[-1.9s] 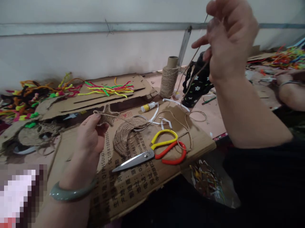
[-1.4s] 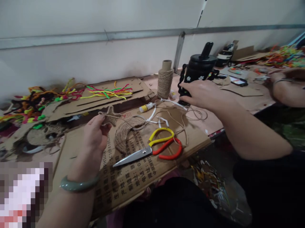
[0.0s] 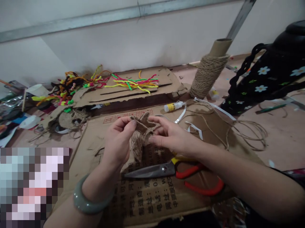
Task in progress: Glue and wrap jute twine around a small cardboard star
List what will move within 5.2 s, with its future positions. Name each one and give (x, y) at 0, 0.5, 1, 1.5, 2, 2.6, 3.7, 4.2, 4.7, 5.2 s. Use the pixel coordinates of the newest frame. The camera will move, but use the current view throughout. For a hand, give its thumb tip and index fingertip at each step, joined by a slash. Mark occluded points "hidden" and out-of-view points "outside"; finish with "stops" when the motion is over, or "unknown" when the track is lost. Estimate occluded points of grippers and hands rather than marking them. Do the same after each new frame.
small twine-edged cardboard star: (143, 124) (148, 126) (152, 130) (152, 131) (154, 132) (155, 132) (153, 132) (153, 136) stops
left hand: (138, 120)/(134, 122) (143, 124)/(140, 124) (147, 127)/(145, 128) (150, 128)/(146, 128) (150, 128)/(148, 128) (152, 129)/(149, 129) (153, 138)/(152, 128) (151, 139)/(153, 138) (153, 141)/(155, 139) (151, 138)/(152, 140)
right hand: (146, 140)/(144, 119) (158, 129)/(158, 131) (163, 123)/(161, 126) (160, 125)/(154, 123) (161, 123)/(157, 125) (161, 125)/(158, 129) (161, 131)/(159, 135) (160, 134)/(158, 138) (160, 134)/(158, 139) (157, 133)/(154, 136)

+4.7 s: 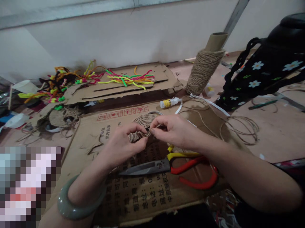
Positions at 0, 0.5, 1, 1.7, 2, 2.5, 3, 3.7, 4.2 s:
small twine-edged cardboard star: (148, 133) (148, 134) (149, 134) (150, 131) (150, 125) (149, 128) (149, 121) (147, 121) (147, 118)
left hand: (148, 138)/(149, 136) (145, 135)/(146, 136) (148, 134)/(147, 136) (133, 115)/(138, 123) (134, 115)/(137, 122) (142, 122)/(140, 127) (146, 125)/(146, 131) (153, 131)/(150, 130) (151, 127)/(150, 129)
right hand: (154, 130)/(152, 135) (152, 130)/(148, 133) (153, 131)/(149, 132) (155, 123)/(155, 125) (157, 116)/(157, 118) (155, 118)/(155, 120) (157, 114)/(157, 114) (156, 115)/(156, 115) (155, 112)/(156, 113)

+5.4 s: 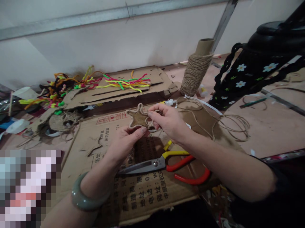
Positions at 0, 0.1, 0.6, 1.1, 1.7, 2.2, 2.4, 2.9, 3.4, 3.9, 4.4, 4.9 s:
small twine-edged cardboard star: (139, 118) (139, 118) (138, 118) (139, 117) (139, 116) (138, 118) (137, 119) (140, 116) (145, 134) (144, 138) (145, 139) (142, 131)
left hand: (148, 128)/(149, 131) (148, 128)/(148, 132) (147, 127)/(147, 131) (150, 129)/(150, 129) (147, 129)/(149, 131) (149, 129)/(150, 131) (149, 131)/(151, 129) (152, 133)/(149, 129) (142, 127)/(141, 129) (148, 141)/(145, 141) (142, 137)/(142, 139) (140, 127)/(138, 131)
right hand: (147, 112)/(148, 114) (147, 113)/(148, 113) (146, 113)/(147, 113) (147, 112)/(147, 112) (148, 111)/(149, 111) (146, 113)/(147, 114) (145, 113)/(147, 114) (149, 110)/(151, 110) (150, 128)/(148, 129) (152, 135)/(147, 138) (146, 123)/(144, 128) (148, 123)/(146, 125)

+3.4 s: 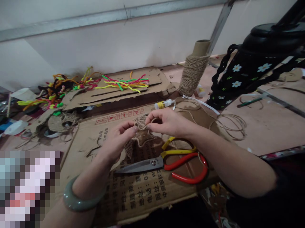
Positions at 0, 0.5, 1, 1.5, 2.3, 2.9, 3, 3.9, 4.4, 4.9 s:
small twine-edged cardboard star: (143, 134) (143, 138) (143, 138) (141, 131) (139, 130) (143, 134) (144, 134) (146, 137) (137, 126) (139, 125)
left hand: (140, 126)/(140, 129) (146, 140)/(144, 141) (141, 136)/(140, 139) (138, 127)/(136, 131) (136, 125)/(136, 127) (141, 128)/(141, 132) (143, 130)/(142, 132) (147, 138)/(146, 140) (135, 124)/(132, 127) (137, 125)/(134, 127)
right hand: (148, 127)/(146, 128) (150, 135)/(145, 138) (144, 123)/(142, 128) (146, 123)/(144, 125) (142, 126)/(139, 127) (145, 123)/(141, 121) (147, 125)/(142, 125) (146, 131)/(141, 132) (141, 132)/(139, 119) (146, 123)/(142, 117)

